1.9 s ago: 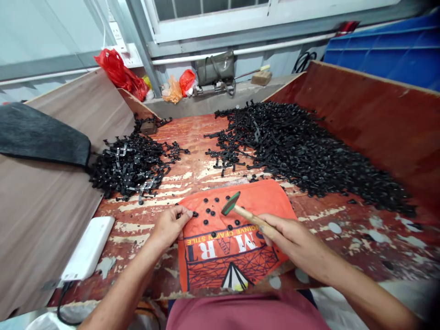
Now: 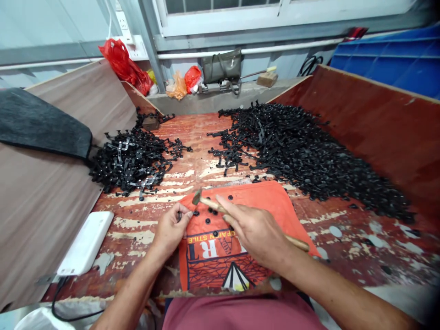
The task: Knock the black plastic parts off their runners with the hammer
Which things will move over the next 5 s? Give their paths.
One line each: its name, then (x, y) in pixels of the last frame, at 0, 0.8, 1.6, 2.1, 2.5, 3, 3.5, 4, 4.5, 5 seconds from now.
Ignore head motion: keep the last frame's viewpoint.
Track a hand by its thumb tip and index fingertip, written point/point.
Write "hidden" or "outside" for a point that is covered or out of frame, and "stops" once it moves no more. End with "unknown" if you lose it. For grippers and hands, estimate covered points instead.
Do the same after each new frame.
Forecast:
wooden-handled hammer with green head: (232, 214) (253, 224) (253, 228) (248, 233) (248, 233) (247, 232) (251, 228) (241, 220) (267, 236) (265, 242)
black plastic runner with parts: (186, 215) (191, 227) (198, 227) (197, 228) (198, 230) (189, 226) (184, 221) (226, 231) (210, 236) (206, 239)
left hand: (193, 211)/(187, 218) (194, 222)/(191, 232) (203, 219)/(193, 234) (203, 219)/(196, 234) (202, 220)/(198, 235) (179, 228)/(170, 216) (188, 226)/(176, 204) (226, 233)/(226, 230) (212, 232)/(205, 244) (212, 231)/(200, 247)
right hand: (228, 218)/(216, 201) (251, 226)/(238, 208) (251, 229)/(238, 211) (241, 234)/(228, 215) (244, 231)/(229, 212) (242, 233)/(230, 212) (250, 229)/(235, 210) (232, 225)/(238, 231) (264, 238)/(253, 234) (259, 244)/(248, 233)

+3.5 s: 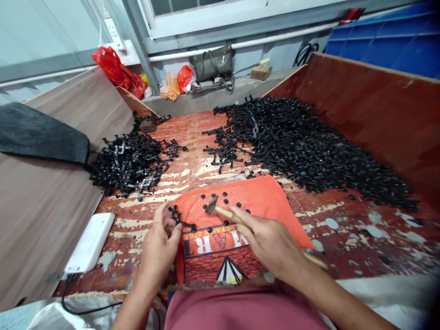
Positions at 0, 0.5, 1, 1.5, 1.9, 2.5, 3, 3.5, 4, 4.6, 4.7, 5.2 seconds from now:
wooden-handled hammer with green head: (242, 223) (231, 216) (258, 230) (257, 236) (249, 240) (248, 240) (255, 225) (262, 229) (254, 219) (241, 214) (241, 207) (241, 217)
black plastic runner with parts: (179, 219) (217, 227) (204, 232) (201, 236) (201, 240) (201, 240) (198, 232) (198, 215) (198, 214) (199, 208) (201, 207) (196, 210)
left hand: (182, 223)/(171, 203) (216, 228)/(217, 225) (205, 228)/(199, 240) (206, 228)/(195, 243) (204, 226)/(194, 243) (202, 225)/(193, 242) (200, 223)/(193, 239) (201, 204)/(194, 217) (200, 206)/(194, 217) (198, 205)/(196, 213) (199, 204)/(197, 214) (196, 212)/(192, 199)
right hand: (241, 224)/(227, 206) (222, 221)/(228, 226) (255, 232)/(245, 229) (251, 238)/(240, 228) (244, 244)/(230, 224) (249, 240)/(233, 222) (253, 231)/(238, 208) (260, 230)/(246, 210) (248, 217)/(235, 201) (232, 211)/(223, 195) (233, 210)/(224, 193) (231, 217)/(223, 200)

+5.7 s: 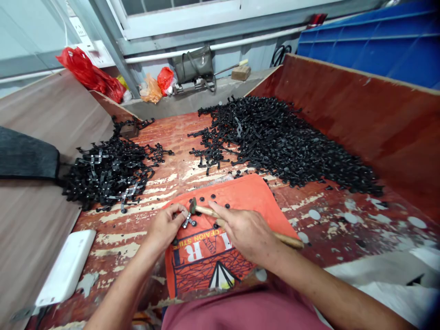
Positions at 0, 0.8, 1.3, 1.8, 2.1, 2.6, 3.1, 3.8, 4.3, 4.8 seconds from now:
wooden-handled hammer with green head: (228, 219) (226, 219) (227, 206) (228, 211) (230, 214) (252, 196) (262, 210) (262, 210) (263, 214) (260, 190)
black plastic runner with parts: hidden hidden hidden hidden hidden hidden hidden (199, 169) (204, 163) (229, 200)
left hand: (189, 212)/(187, 218) (191, 210)/(187, 217) (190, 210)/(188, 217) (190, 210)/(188, 219) (191, 212)/(187, 219) (190, 211)/(186, 218) (112, 137)/(96, 131) (197, 165)/(197, 169) (199, 169)/(205, 165) (223, 202)/(229, 192)

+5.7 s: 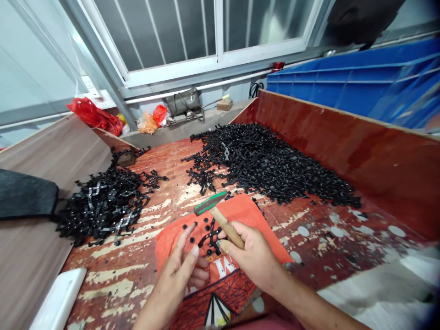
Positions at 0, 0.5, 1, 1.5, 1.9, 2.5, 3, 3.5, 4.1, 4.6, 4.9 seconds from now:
wooden-handled hammer with green head: (228, 229) (241, 233) (244, 240) (234, 243) (225, 238) (225, 249) (223, 233) (226, 243) (232, 237) (234, 239) (231, 237)
black plastic runner with parts: (210, 237) (162, 249) (181, 238) (177, 239) (175, 237) (175, 240) (178, 237) (183, 237) (164, 229) (177, 237) (178, 239)
left hand: (200, 244)/(193, 229) (170, 236)/(171, 245) (186, 235)/(180, 252) (186, 237)/(182, 254) (181, 234)/(181, 251) (183, 237)/(184, 251) (183, 237)/(184, 247) (181, 237)/(184, 235) (165, 229)/(164, 237) (175, 226)/(178, 240) (177, 226)/(177, 241)
right hand: (221, 244)/(221, 241) (237, 244)/(231, 241) (242, 247)/(239, 249) (233, 244)/(218, 230) (223, 240)/(207, 223) (219, 247)/(206, 231) (221, 240)/(207, 222) (219, 244)/(205, 228) (234, 239)/(217, 223) (232, 239)/(215, 223) (227, 236)/(211, 222)

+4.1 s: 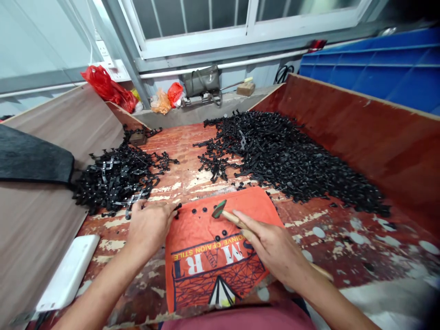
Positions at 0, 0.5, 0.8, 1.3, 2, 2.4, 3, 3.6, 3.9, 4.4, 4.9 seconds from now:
wooden-handled hammer with green head: (246, 227) (247, 230) (245, 227) (226, 216) (227, 216) (220, 217) (229, 220) (255, 220) (251, 221) (239, 215) (237, 221)
black plastic runner with parts: (175, 210) (187, 220) (187, 221) (188, 220) (188, 221) (196, 220) stops
left hand: (176, 211)/(175, 217) (186, 208)/(187, 222) (187, 209)/(186, 224) (186, 208)/(184, 222) (187, 208)/(185, 224) (204, 219)/(199, 218) (200, 214)/(197, 214) (203, 206)/(199, 217) (201, 206)/(195, 218) stops
right hand: (247, 230)/(231, 211) (244, 229)/(229, 211) (240, 226)/(225, 209) (220, 217)/(207, 198) (218, 215)/(206, 198) (210, 218)/(207, 217) (219, 229)/(216, 226) (252, 227)/(243, 217) (248, 223)/(235, 206) (236, 216)/(221, 196) (229, 219)/(218, 202)

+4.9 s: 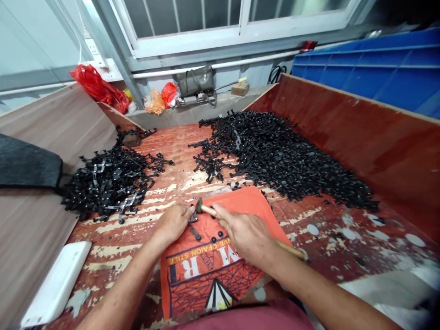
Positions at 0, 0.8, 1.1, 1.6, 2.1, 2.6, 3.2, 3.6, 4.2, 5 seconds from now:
wooden-handled hammer with green head: (232, 222) (253, 233) (259, 228) (261, 230) (257, 224) (251, 229) (259, 225) (259, 223) (256, 213) (252, 213)
black plastic runner with parts: (193, 221) (197, 219) (201, 222) (210, 216) (209, 216) (208, 218) (208, 208) stops
left hand: (194, 207)/(193, 220) (197, 211)/(196, 218) (202, 212)/(200, 221) (208, 209)/(201, 220) (207, 209)/(201, 220) (207, 209)/(202, 220) (207, 201)/(200, 212) (206, 200)/(199, 210) (206, 201)/(202, 211) (208, 201)/(203, 211)
right hand: (225, 221)/(214, 204) (249, 232)/(235, 213) (258, 228)/(243, 209) (259, 231)/(246, 210) (253, 225)/(242, 204) (243, 226)/(233, 206) (254, 223)/(241, 205) (253, 221)/(240, 203) (250, 212)/(239, 191) (246, 213)/(235, 194)

